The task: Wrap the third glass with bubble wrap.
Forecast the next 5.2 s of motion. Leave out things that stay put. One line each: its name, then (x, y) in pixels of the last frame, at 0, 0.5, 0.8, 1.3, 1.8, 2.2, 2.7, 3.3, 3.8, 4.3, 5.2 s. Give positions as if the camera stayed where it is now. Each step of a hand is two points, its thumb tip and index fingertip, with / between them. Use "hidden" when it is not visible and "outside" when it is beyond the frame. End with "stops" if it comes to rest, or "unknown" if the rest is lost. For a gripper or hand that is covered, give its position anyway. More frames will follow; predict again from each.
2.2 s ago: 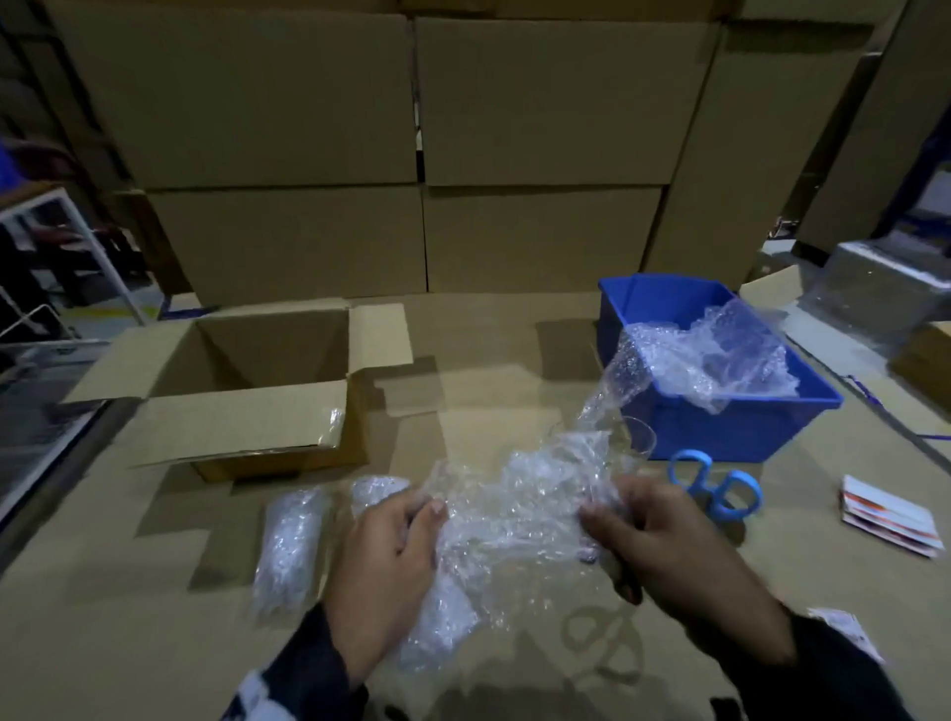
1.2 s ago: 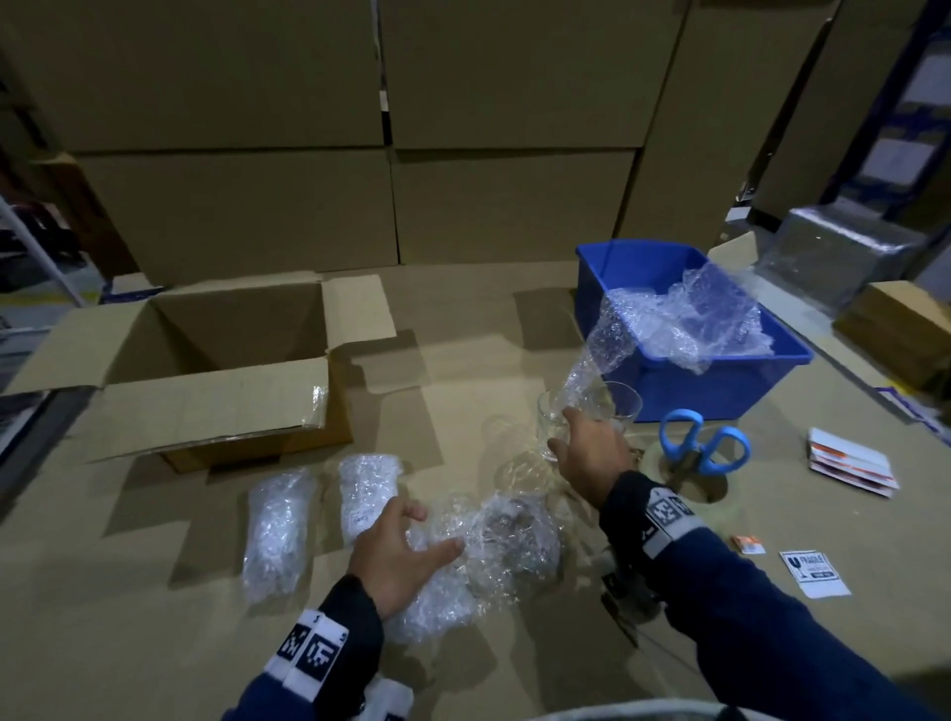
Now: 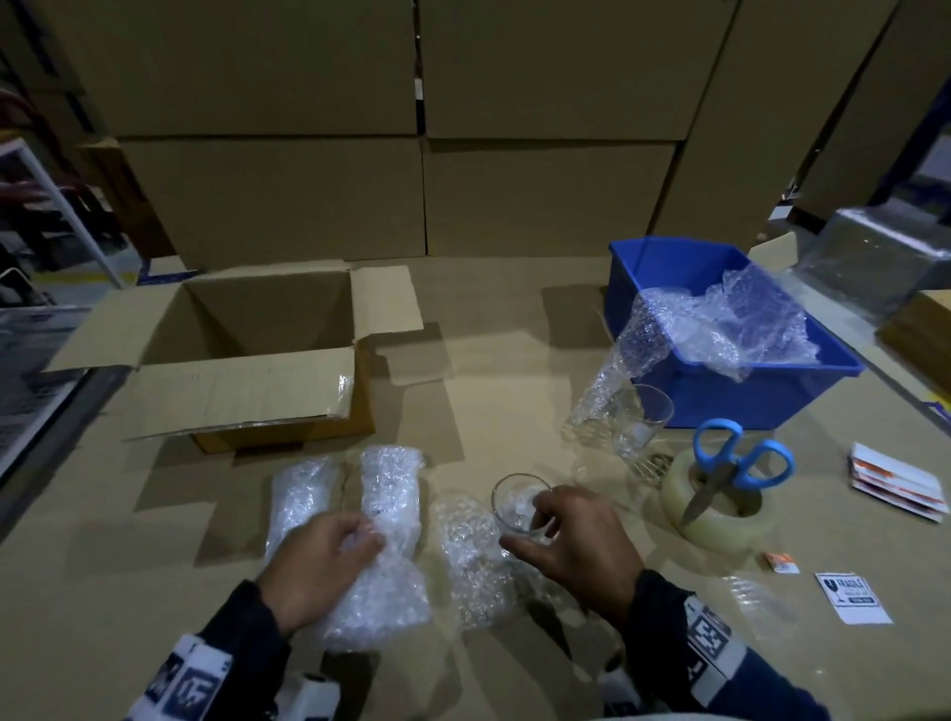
clear drinking glass: (522, 513) (526, 538) hidden hidden hidden hidden (525, 522) (563, 521) (585, 534) (591, 530) (558, 546)
large bubble wrap sheet: (374, 598) (503, 488) (546, 520) (556, 544) (572, 547) (577, 522) (431, 544) (402, 578) (447, 623) (468, 610) (468, 610)
small bubble wrap piece: (478, 565) (478, 565) (478, 565) (478, 565) (478, 565) (478, 565) (478, 565) (478, 565) (478, 565) (499, 453) (537, 420)
left hand: (381, 529)/(382, 550) (488, 459)/(511, 432) (517, 478)/(534, 461) (527, 507)/(530, 495) (555, 498)/(549, 498) (542, 477)/(532, 486) (387, 532)/(390, 529) (410, 515)/(417, 481) (514, 572)/(469, 499) (471, 483)/(459, 483) (504, 465)/(496, 444)
right hand: (497, 539)/(537, 537) (498, 547)/(525, 523) (515, 544)/(538, 491) (521, 551)/(545, 505) (514, 552)/(549, 509) (511, 552)/(551, 504) (500, 554)/(530, 483) (554, 503)/(584, 492) (577, 498)/(606, 497) (570, 546)/(606, 505) (535, 455)/(552, 397)

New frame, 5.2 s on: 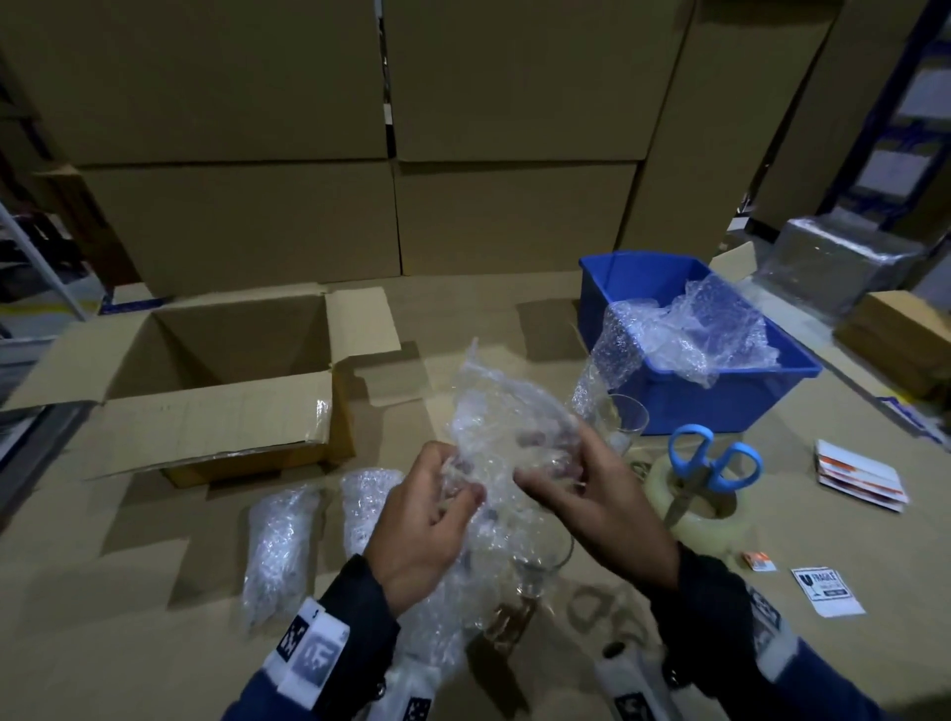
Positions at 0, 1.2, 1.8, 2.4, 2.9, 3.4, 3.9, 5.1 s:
clear drinking glass: (538, 556) (538, 556) (530, 557) (523, 560) (532, 555) (531, 548) (512, 493) (512, 465)
large bubble wrap sheet: (443, 617) (443, 617) (443, 617) (443, 617) (443, 617) (443, 617) (412, 630) (458, 615)
small bubble wrap piece: (507, 439) (508, 508) (527, 535) (516, 535) (528, 545) (527, 544) (514, 487) (513, 464)
left hand: (483, 482)/(475, 461) (505, 509)/(486, 486) (526, 587)/(515, 504) (528, 583)/(522, 520) (533, 580)/(526, 523) (524, 574)/(517, 520) (458, 536)/(458, 514) (446, 531)/(432, 489)
right hand: (513, 471)/(528, 412) (529, 528)/(510, 449) (557, 514)/(547, 521) (544, 532)/(522, 532) (533, 567)/(540, 490) (529, 528)/(516, 477) (506, 518)/(497, 454) (509, 531)/(516, 531)

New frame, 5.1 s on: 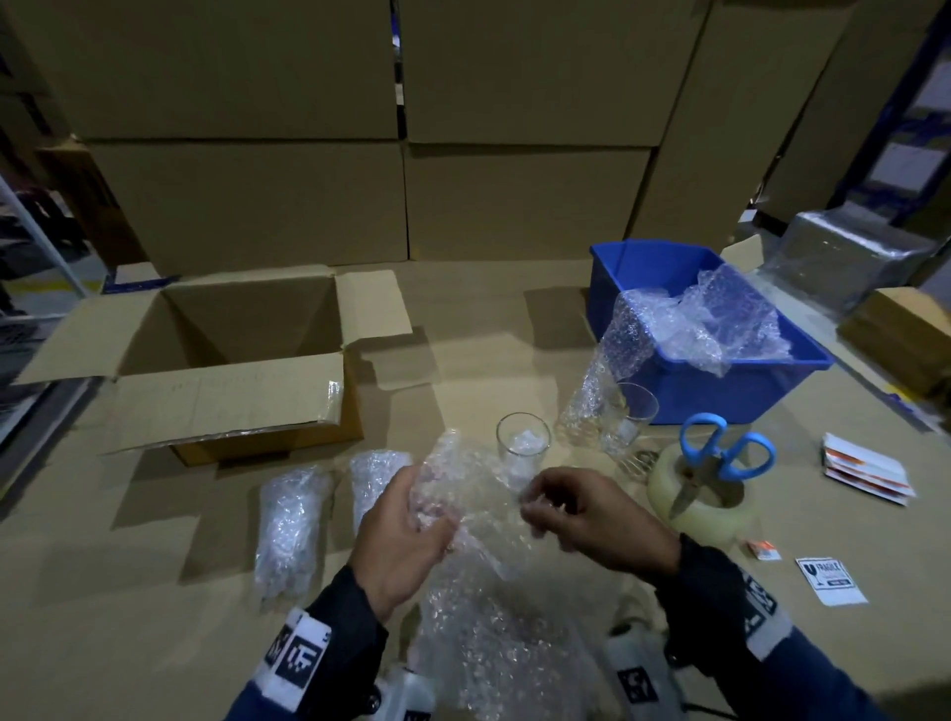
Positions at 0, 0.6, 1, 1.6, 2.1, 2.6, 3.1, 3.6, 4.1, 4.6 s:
clear drinking glass: (522, 449) (522, 449) (522, 449) (522, 540) (513, 579) (537, 571) (579, 568) (600, 558) stops
large bubble wrap sheet: (498, 587) (526, 608) (527, 606) (513, 598) (530, 587) (568, 572) (632, 570) (661, 566) (678, 561) (681, 547)
small bubble wrap piece: (523, 447) (523, 447) (523, 447) (522, 540) (513, 576) hidden hidden hidden hidden hidden
left hand: (457, 513)/(443, 471) (426, 576)/(429, 578) (448, 592)/(439, 555) (460, 590)/(440, 533) (476, 576)/(440, 510) (528, 561)/(532, 532) (567, 535)/(579, 507) (617, 543)/(561, 522) (586, 514)/(576, 523) (617, 527)/(575, 559)
right hand: (520, 514)/(526, 514) (560, 533)/(558, 519) (513, 496)/(549, 420) (486, 495)/(524, 498) (480, 529)/(531, 543) (541, 524)/(562, 519) (596, 536)/(603, 546) (619, 546)/(636, 540) (636, 569)/(615, 580) (612, 526)/(607, 530)

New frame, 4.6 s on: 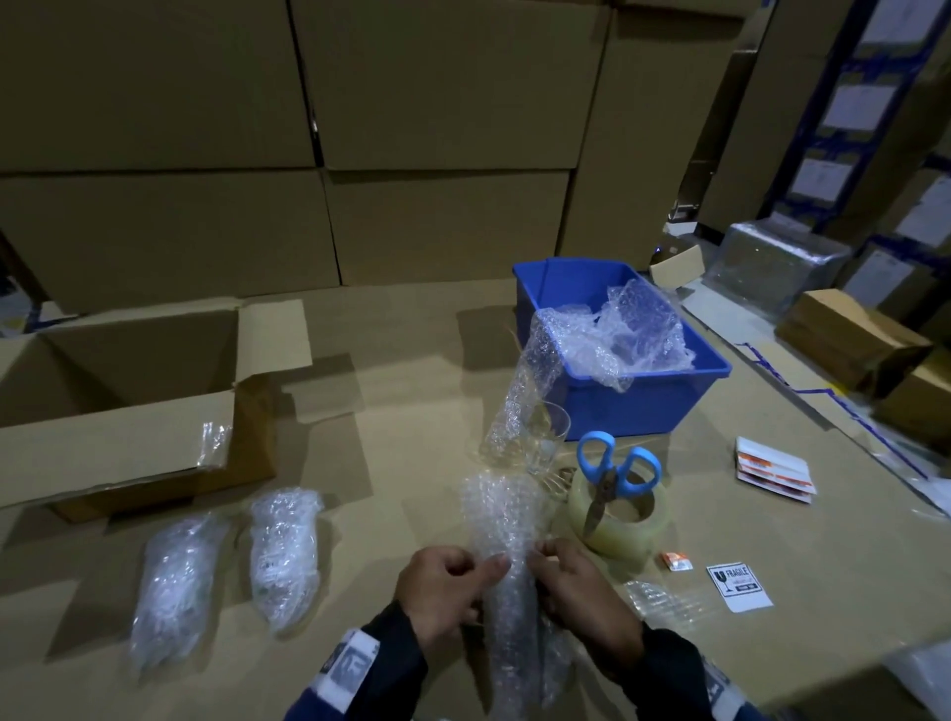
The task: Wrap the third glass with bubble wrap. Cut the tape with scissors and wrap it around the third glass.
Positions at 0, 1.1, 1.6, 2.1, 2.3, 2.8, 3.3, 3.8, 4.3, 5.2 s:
clear drinking glass: (510, 580) (352, 548) (350, 547) (358, 563) (358, 562) (375, 559) (376, 546) (401, 579) (438, 571) (514, 560)
large bubble wrap sheet: (510, 587) (341, 527) (340, 526) (351, 540) (351, 537) (375, 534) (377, 541) (402, 577) (438, 569) (514, 559)
blue-handled scissors: (611, 479) (611, 479) (611, 479) (611, 479) (611, 479) (611, 479) (611, 479) (611, 479) (611, 479) (629, 455)
roll of clear tape: (617, 514) (617, 514) (617, 514) (617, 514) (617, 514) (617, 514) (617, 514) (617, 514) (617, 514) (601, 501)
left hand: (518, 554)/(486, 590) (379, 507)/(374, 495) (344, 482)/(346, 504) (378, 544)/(376, 539) (381, 549)/(373, 511) (414, 590)/(406, 512) (407, 587)/(403, 509) (424, 625)/(432, 540) (455, 615)/(465, 535) (543, 615)/(527, 530)
right hand: (522, 552)/(521, 555) (403, 589)/(405, 552) (392, 597)/(384, 571) (411, 593)/(417, 577) (421, 569)/(412, 550) (390, 533)/(378, 537) (382, 534)/(395, 523) (414, 555)/(433, 530) (443, 534)/(469, 503) (633, 425)/(637, 439)

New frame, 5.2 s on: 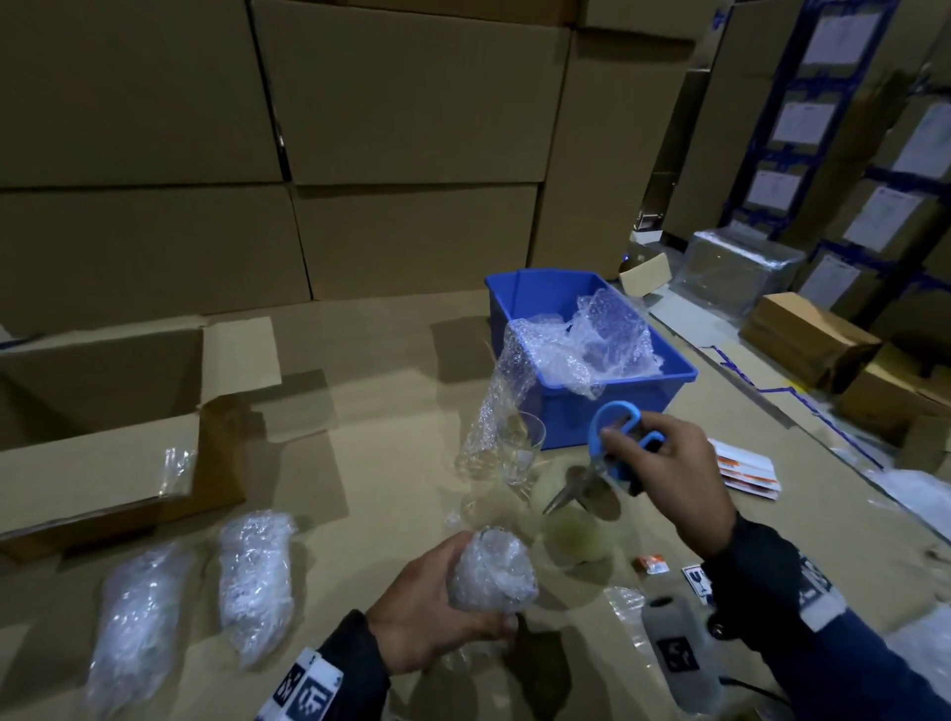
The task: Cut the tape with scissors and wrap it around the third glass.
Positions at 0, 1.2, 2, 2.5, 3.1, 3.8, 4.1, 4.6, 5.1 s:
clear drinking glass: (492, 574) (539, 599) (527, 563) (532, 543) (564, 555) (567, 574) (560, 575) (555, 582) (558, 586)
large bubble wrap sheet: (492, 572) (539, 599) (527, 561) (532, 541) (564, 553) (567, 573) (560, 574) (555, 581) (558, 584)
blue-handled scissors: (602, 462) (611, 512) (602, 509) (599, 495) (611, 500) (620, 521) (619, 525) (626, 542) (626, 542)
roll of clear tape: (576, 508) (535, 524) (533, 501) (532, 488) (534, 498) (527, 510) (522, 512) stops
left hand: (522, 629)/(504, 543) (563, 657)/(550, 576) (562, 636)/(543, 538) (565, 597)/(546, 511) (606, 603)/(561, 521) (611, 627)/(564, 535) (600, 630)/(556, 538) (593, 638)/(558, 541) (595, 646)/(561, 551)
right hand: (604, 432)/(609, 446) (646, 540)/(636, 505) (626, 541)/(647, 507) (619, 566)/(649, 511) (617, 561)/(663, 518) (635, 537)/(646, 529) (638, 522)/(634, 523) (531, 511)/(526, 492) (543, 504)/(546, 512)

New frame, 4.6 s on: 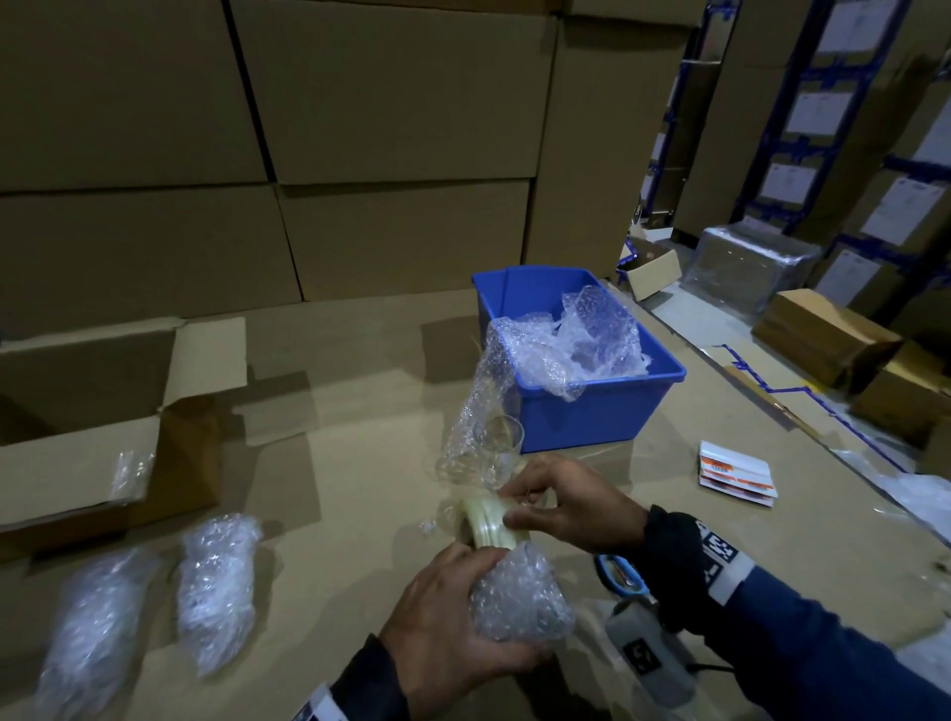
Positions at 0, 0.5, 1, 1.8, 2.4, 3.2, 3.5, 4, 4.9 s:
clear drinking glass: (519, 596) (520, 600) (473, 573) (283, 556) (247, 561) (263, 552) (264, 543) (258, 523) (230, 532)
large bubble wrap sheet: (519, 595) (520, 598) (473, 570) (283, 556) (247, 561) (263, 552) (264, 543) (258, 523) (230, 532)
roll of clear tape: (487, 522) (491, 525) (463, 561) (401, 641) (305, 688) (309, 667) (318, 675) (292, 670) (310, 662)
left hand: (553, 658)/(526, 551) (553, 667)/(528, 562) (497, 631)/(489, 555) (274, 500)/(292, 502) (244, 514)/(285, 507) (271, 537)/(276, 520) (258, 525)/(273, 502) (253, 522)/(265, 506) (245, 554)/(253, 520)
right hand: (500, 519)/(497, 498) (513, 512)/(515, 520) (499, 502)/(500, 515) (378, 574)/(395, 582) (298, 591)/(301, 599) (293, 577)/(295, 591) (294, 597)/(302, 603) (227, 614)/(295, 581) (267, 588)/(292, 585)

